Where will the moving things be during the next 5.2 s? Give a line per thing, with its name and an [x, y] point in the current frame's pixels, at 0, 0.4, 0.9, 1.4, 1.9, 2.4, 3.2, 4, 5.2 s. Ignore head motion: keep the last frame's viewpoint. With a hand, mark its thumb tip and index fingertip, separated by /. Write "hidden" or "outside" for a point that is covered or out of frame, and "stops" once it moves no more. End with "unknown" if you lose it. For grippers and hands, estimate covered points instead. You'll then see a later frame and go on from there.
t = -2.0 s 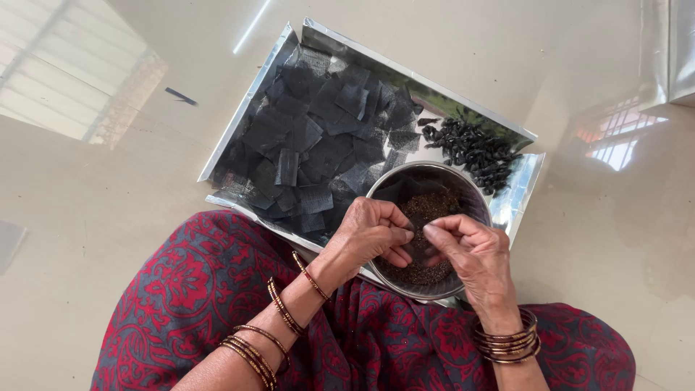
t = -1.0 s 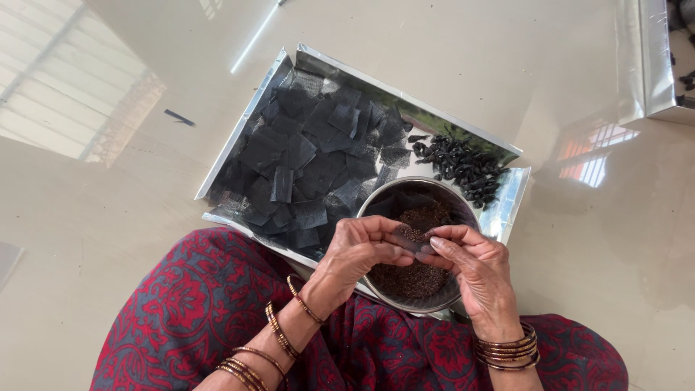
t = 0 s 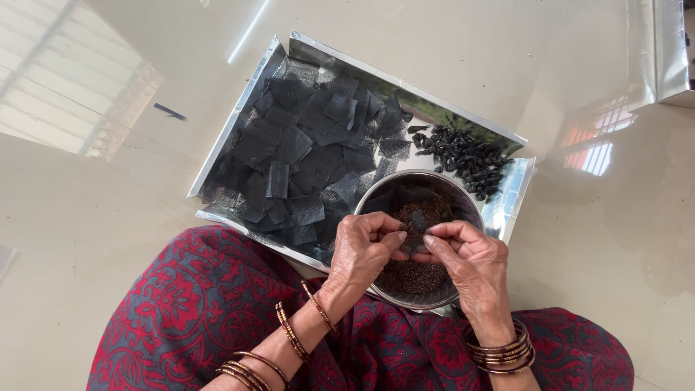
left hand: [404, 233]/[405, 233] [399, 236]/[402, 238] [398, 240]/[396, 237] [399, 241]/[392, 239] [395, 238]/[401, 236] [393, 246]/[410, 226] [405, 240]/[410, 235] [408, 243]/[413, 242] [401, 240]/[403, 235]
right hand: [430, 237]/[429, 230] [432, 237]/[428, 233] [432, 244]/[427, 235] [429, 245]/[424, 237] [438, 241]/[428, 231] [444, 243]/[432, 230] [429, 242]/[422, 232] [423, 247]/[418, 229] [417, 239]/[421, 233]

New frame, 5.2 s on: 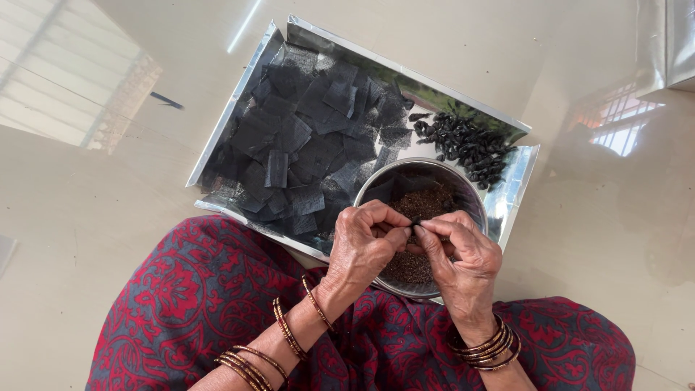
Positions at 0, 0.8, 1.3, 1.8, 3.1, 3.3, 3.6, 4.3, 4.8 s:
small black mesh fabric piece: [414, 228] [425, 225] [421, 229] [423, 234] [424, 267] [427, 260] [431, 254] [418, 263] [408, 248]
left hand: [404, 231]/[406, 226] [420, 234]/[419, 226] [415, 231]/[415, 226] [411, 233]/[412, 230] [416, 261]/[418, 259] [419, 250]/[419, 249] [422, 250]/[423, 248] [411, 260]/[413, 258] [404, 251]/[411, 248]
right hand: [420, 229]/[424, 223] [434, 231]/[432, 224] [426, 239]/[424, 230] [421, 243]/[427, 207] [432, 262]/[425, 263] [429, 274]/[422, 242] [453, 283]/[437, 247] [421, 264]/[424, 262] [414, 246]/[412, 257]

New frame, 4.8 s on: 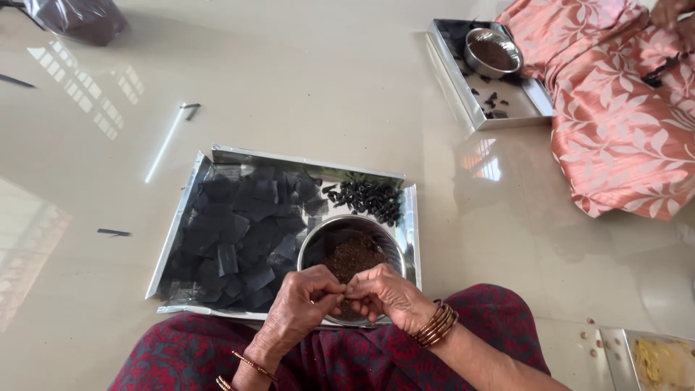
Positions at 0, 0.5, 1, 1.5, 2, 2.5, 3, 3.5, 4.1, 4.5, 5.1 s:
small black mesh fabric piece: [345, 292] [331, 287] [349, 300] [348, 291] [341, 286] [348, 291] [365, 273] [361, 283] [372, 280] [361, 282] [357, 289]
left hand: [342, 295]/[347, 291] [328, 287]/[330, 284] [344, 303]/[346, 296] [342, 292]/[345, 285] [336, 286]/[335, 281] [341, 295]/[345, 281] [359, 275]/[361, 259] [352, 280]/[358, 280] [360, 297]/[370, 278] [349, 284]/[356, 285] [350, 293]/[355, 288]
right hand: [350, 289]/[352, 299] [348, 310]/[336, 279] [355, 296]/[357, 309] [353, 290]/[354, 303] [356, 308]/[347, 290] [357, 309]/[363, 305] [369, 272]/[370, 286] [380, 309]/[365, 284] [382, 276]/[380, 285] [379, 307]/[375, 295] [362, 287]/[366, 295]

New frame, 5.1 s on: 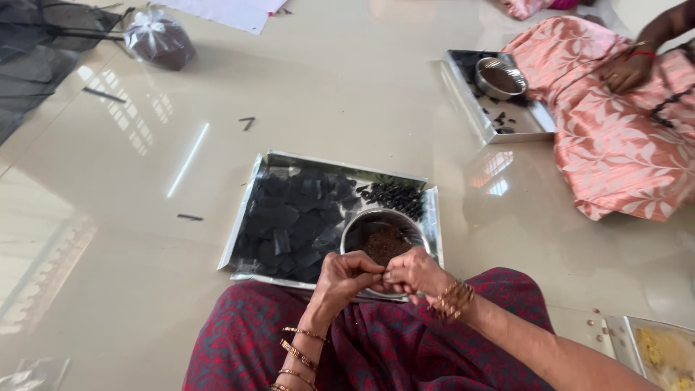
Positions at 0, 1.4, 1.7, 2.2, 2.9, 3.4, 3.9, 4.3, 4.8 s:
small black mesh fabric piece: [383, 275] [357, 273] [361, 276] [364, 270] [374, 252] [383, 251] stops
left hand: [378, 277]/[382, 273] [352, 268]/[355, 270] [354, 275]/[357, 276] [358, 270]/[362, 265] [365, 258]/[367, 247] [372, 253]/[374, 247] [377, 250]/[380, 246] [381, 245]/[381, 249] [383, 251]/[383, 251]
right hand: [387, 274]/[390, 282] [363, 283]/[367, 280] [375, 299]/[370, 283] [369, 267]/[373, 273] [380, 249]/[385, 260] [392, 247]/[395, 256] [389, 250]/[392, 259] [393, 252]/[391, 253] [392, 251]/[389, 246]

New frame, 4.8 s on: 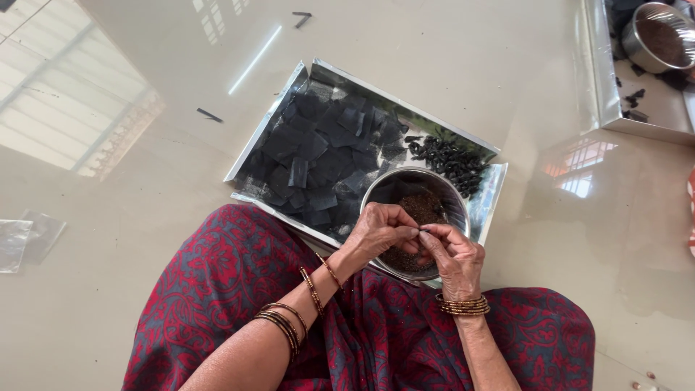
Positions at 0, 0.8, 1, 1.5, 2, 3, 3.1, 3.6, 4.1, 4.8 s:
left hand: [415, 230]/[415, 230] [414, 230]/[414, 235] [415, 226]/[414, 230] [418, 230]/[414, 233] [415, 229]/[416, 234] [411, 238]/[413, 241] [411, 240]/[413, 241] [411, 242]/[405, 244] [410, 238]/[405, 239] [414, 232]/[416, 232]
right hand: [425, 234]/[424, 228] [426, 235]/[425, 230] [428, 234]/[430, 225] [424, 237]/[424, 230] [431, 238]/[434, 224] [429, 237]/[437, 221] [431, 237]/[438, 220] [421, 238]/[424, 224] stops

